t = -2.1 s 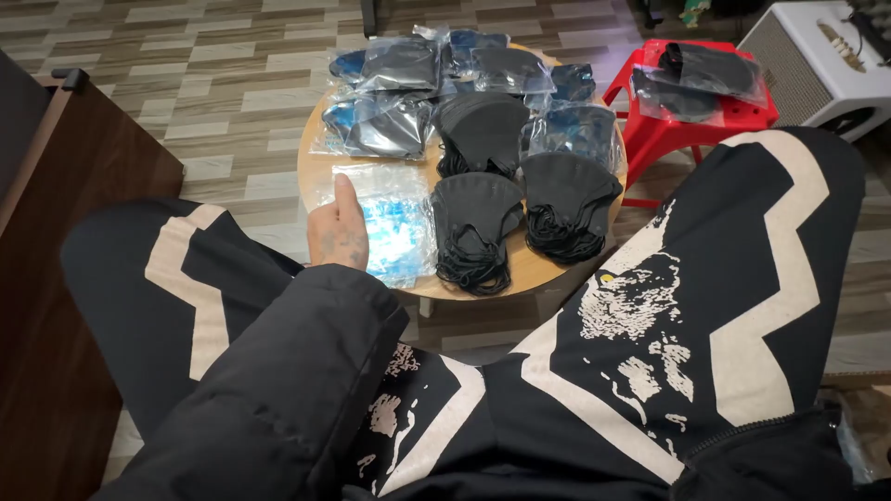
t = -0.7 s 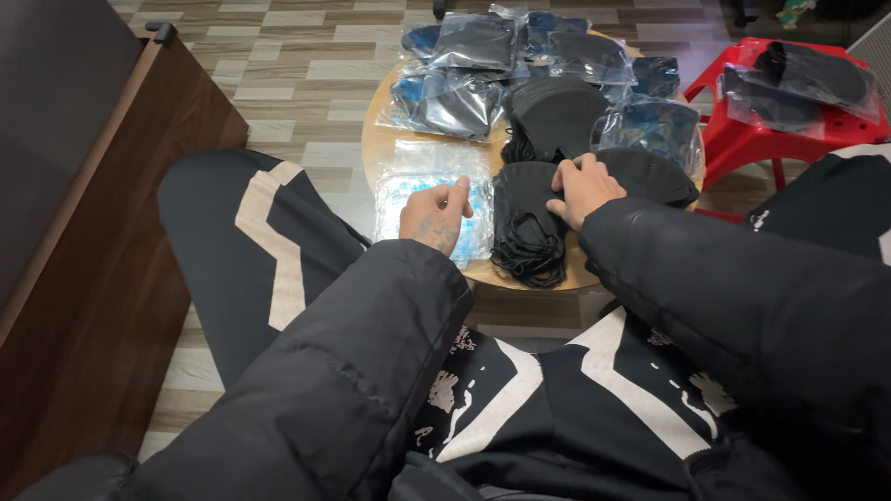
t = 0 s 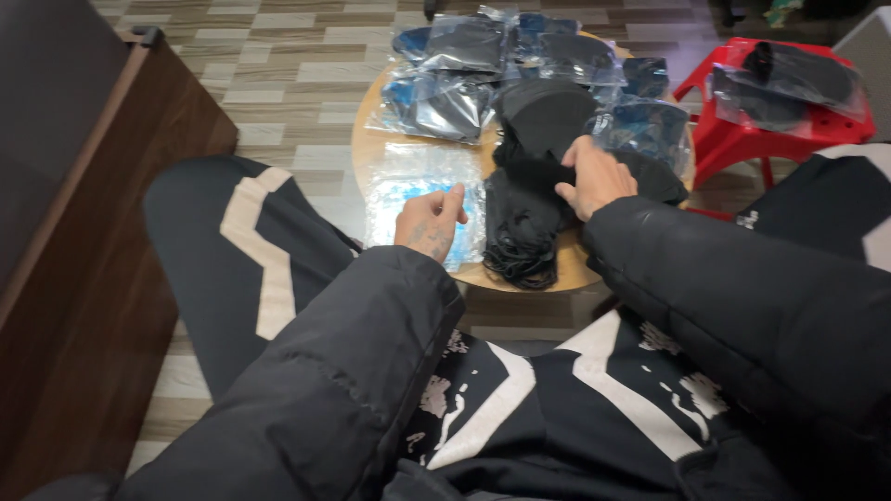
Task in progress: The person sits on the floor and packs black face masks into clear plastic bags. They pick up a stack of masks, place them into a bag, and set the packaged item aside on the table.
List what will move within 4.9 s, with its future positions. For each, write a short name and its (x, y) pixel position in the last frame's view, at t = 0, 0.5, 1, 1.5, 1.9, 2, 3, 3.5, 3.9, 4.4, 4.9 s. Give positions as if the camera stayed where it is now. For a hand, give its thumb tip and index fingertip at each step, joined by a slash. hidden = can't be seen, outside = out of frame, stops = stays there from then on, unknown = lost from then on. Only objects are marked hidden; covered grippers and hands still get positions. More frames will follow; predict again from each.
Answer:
stack of black face masks: (536, 186) (503, 205) (467, 211) (468, 213) (470, 212) (463, 208) (508, 217) (518, 218) (475, 217) stops
black face mask: hidden hidden (528, 192) (526, 190) (540, 186) (549, 181) (522, 216) hidden hidden hidden hidden
left hand: (457, 188)/(463, 221) (530, 185)/(511, 197) (467, 198)/(451, 211) (465, 203)/(453, 215) (464, 197)/(450, 210) (457, 192)/(441, 206) (509, 173)/(489, 202) (471, 161)/(499, 161) (459, 190)/(445, 210) stops
right hand: (562, 189)/(573, 165) (536, 192)/(532, 180) (549, 219)/(545, 209) (549, 218)/(546, 209) (581, 177)/(580, 159) (590, 173)/(585, 158) (534, 196)/(532, 201) (535, 192)/(529, 213) (536, 199)/(534, 205) (540, 218)/(538, 214) (561, 194)/(564, 173)

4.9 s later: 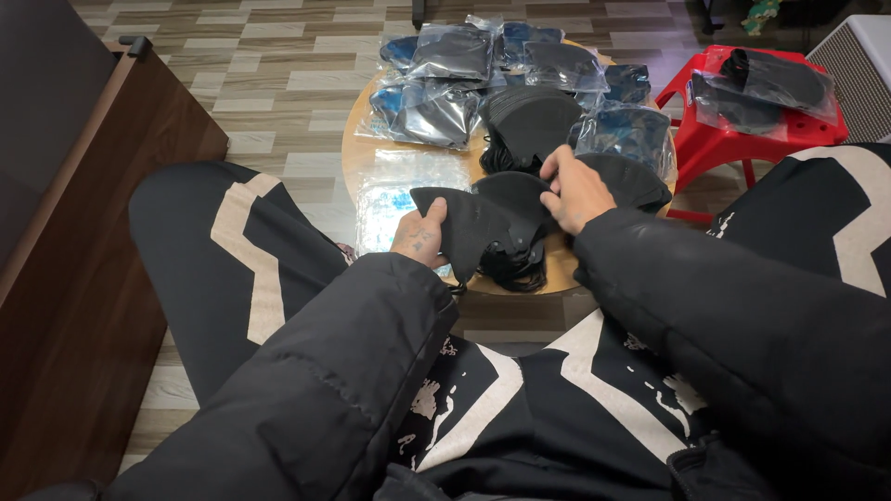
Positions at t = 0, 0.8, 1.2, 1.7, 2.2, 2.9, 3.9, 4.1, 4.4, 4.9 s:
stack of black face masks: (461, 221) (482, 222) (492, 225) (500, 218) (483, 221) (464, 219) (482, 226) (491, 225) (496, 226) (502, 222)
black face mask: (515, 203) (494, 220) (500, 224) hidden hidden hidden hidden hidden hidden hidden
black face mask: hidden hidden hidden hidden hidden (511, 197) (497, 222) (503, 221) hidden hidden
left hand: (445, 196)/(436, 214) (489, 191)/(479, 204) (474, 161)/(472, 201) (449, 162)/(476, 154) (468, 192)/(454, 210) (453, 199)/(441, 213) (487, 193)/(479, 212) (480, 171)/(481, 201) (483, 183)/(473, 209) (452, 167)/(479, 164)
right hand: (546, 197)/(548, 176) (518, 209)/(527, 207) (519, 211)/(523, 201) (523, 194)/(516, 207) (519, 192)/(515, 203) (533, 216)/(536, 210) (519, 206)/(528, 206) (521, 208)/(529, 205) (515, 205)/(517, 209) (517, 193)/(509, 213)

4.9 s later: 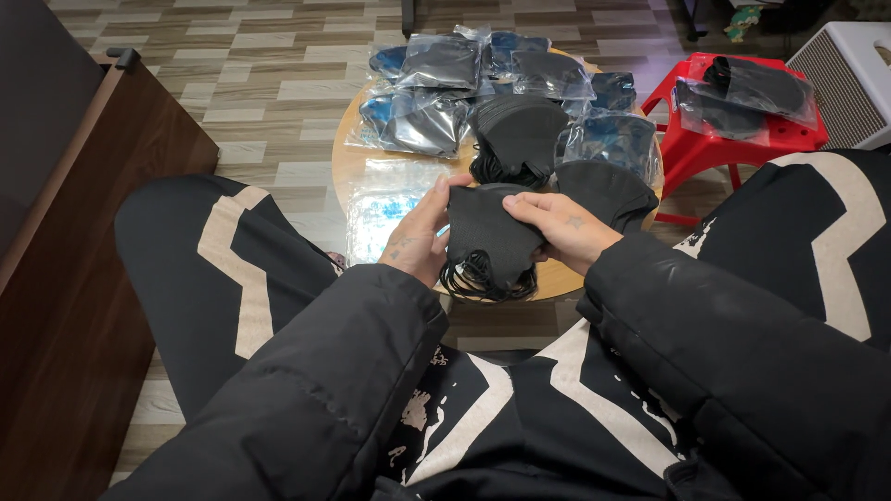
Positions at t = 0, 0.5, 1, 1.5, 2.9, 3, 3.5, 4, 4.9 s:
stack of black face masks: (491, 231) (441, 229) (446, 230) (446, 232) (480, 234) (484, 233) (486, 225) (445, 225) (453, 225)
black face mask: hidden (496, 210) (496, 210) (500, 211) (488, 232) hidden hidden hidden hidden
left hand: (440, 177)/(468, 173) (425, 208)/(415, 223) (432, 209)/(422, 221) (432, 211)/(423, 224) (473, 190)/(468, 218) (473, 190)/(470, 217) (436, 175)/(463, 168) (427, 211)/(418, 222) (435, 210)/(425, 222)
right hand: (506, 201)/(499, 221) (512, 222)/(513, 223) (516, 228)/(521, 220) (527, 219)/(538, 192) (502, 211)/(508, 211) (502, 210)/(503, 218) (492, 195)/(489, 217) (513, 224)/(516, 223) (536, 202)/(538, 189)

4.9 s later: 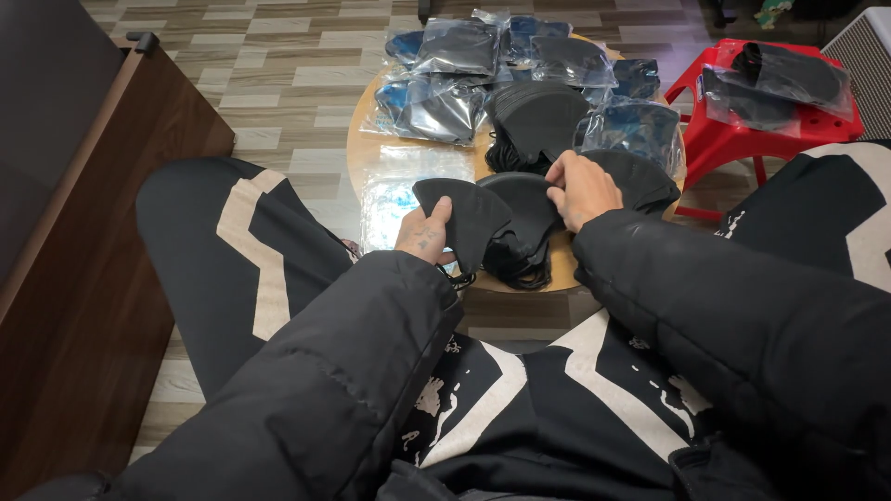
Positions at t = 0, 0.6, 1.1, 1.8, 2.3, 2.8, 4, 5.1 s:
stack of black face masks: (468, 213) (449, 203) (480, 213) (502, 214) (499, 214) (459, 216) (465, 216) (488, 221)
black face mask: (522, 200) (538, 172) (494, 214) hidden hidden hidden hidden hidden
black face mask: hidden hidden hidden hidden hidden (513, 201) (524, 195) (502, 219)
left hand: (450, 197)/(438, 209) (428, 192)/(419, 203) (482, 188)/(475, 202) (465, 160)/(472, 180) (454, 172)/(488, 169) (439, 196)/(434, 215) (449, 194)/(440, 212) (477, 188)/(475, 209)
right hand: (552, 191)/(555, 178) (575, 167)/(572, 153) (521, 203)/(530, 199) (521, 184)/(515, 198) (512, 183)/(508, 209) (533, 207)/(535, 211) (553, 193)/(557, 176) (521, 207)/(529, 206)

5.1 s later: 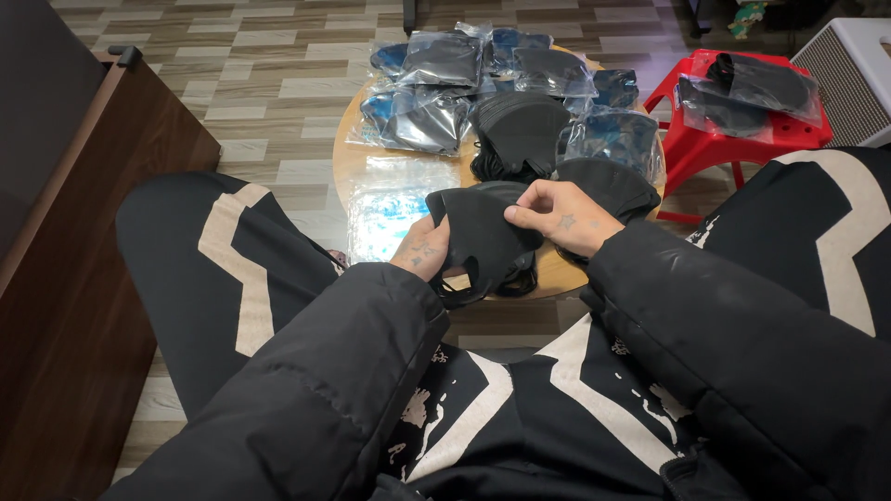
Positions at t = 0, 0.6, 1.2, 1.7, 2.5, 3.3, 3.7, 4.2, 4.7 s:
stack of black face masks: (473, 230) (487, 226) (485, 225) (454, 223) (460, 225) (443, 213) (469, 227) (483, 227) (483, 223)
black face mask: hidden hidden hidden (504, 209) (510, 212) (498, 227) (480, 227) hidden hidden
left hand: (461, 198)/(461, 218) (440, 173)/(454, 190) (446, 167)/(474, 173) (435, 205)/(428, 221) (445, 206)/(431, 220) (431, 201)/(423, 215) (462, 195)/(459, 214) (462, 184)/(463, 205) (432, 171)/(460, 169)
right hand: (505, 216)/(514, 214) (510, 195)/(506, 212) (502, 193)/(496, 212) (515, 216)/(518, 217) (531, 214)/(538, 192) (511, 204)/(508, 201) (498, 215)/(508, 213) (494, 193)/(494, 207) (501, 185)/(493, 203)

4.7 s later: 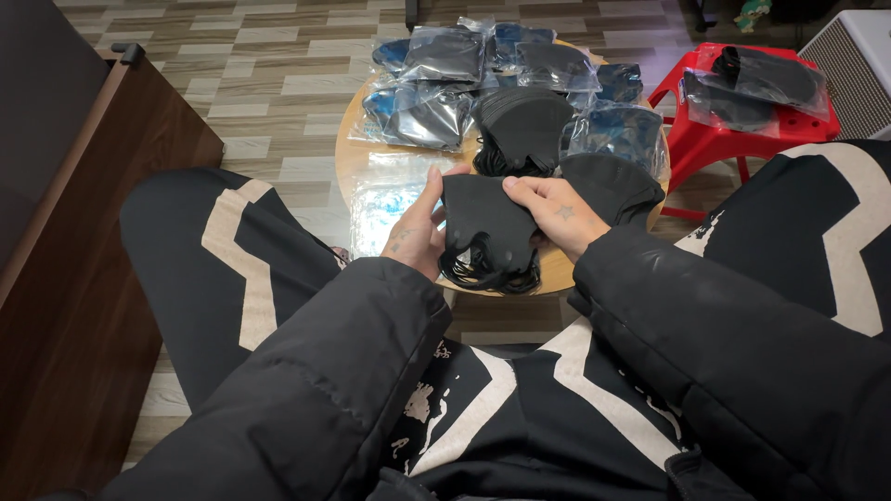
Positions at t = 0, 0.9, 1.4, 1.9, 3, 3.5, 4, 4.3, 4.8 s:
stack of black face masks: (487, 218) (451, 218) (452, 219) (452, 219) (481, 223) (489, 216) (491, 220) (493, 225) (467, 200)
black face mask: hidden (506, 205) (515, 210) (522, 196) (492, 220) hidden hidden hidden hidden
left hand: (436, 166)/(464, 165) (439, 203)/(424, 209) (439, 203)/(422, 210) (438, 202)/(424, 210) (472, 164)/(476, 196) (438, 166)/(457, 169) (437, 168)/(468, 169) (484, 199)/(478, 202) (475, 185)/(457, 199)
right hand: (505, 180)/(498, 198) (523, 226)/(525, 220) (546, 195)/(547, 190) (554, 177)/(553, 175) (510, 205)/(516, 202) (506, 183)/(503, 203) (495, 185)/(494, 211) (495, 183)/(497, 201) (495, 184)/(497, 193)

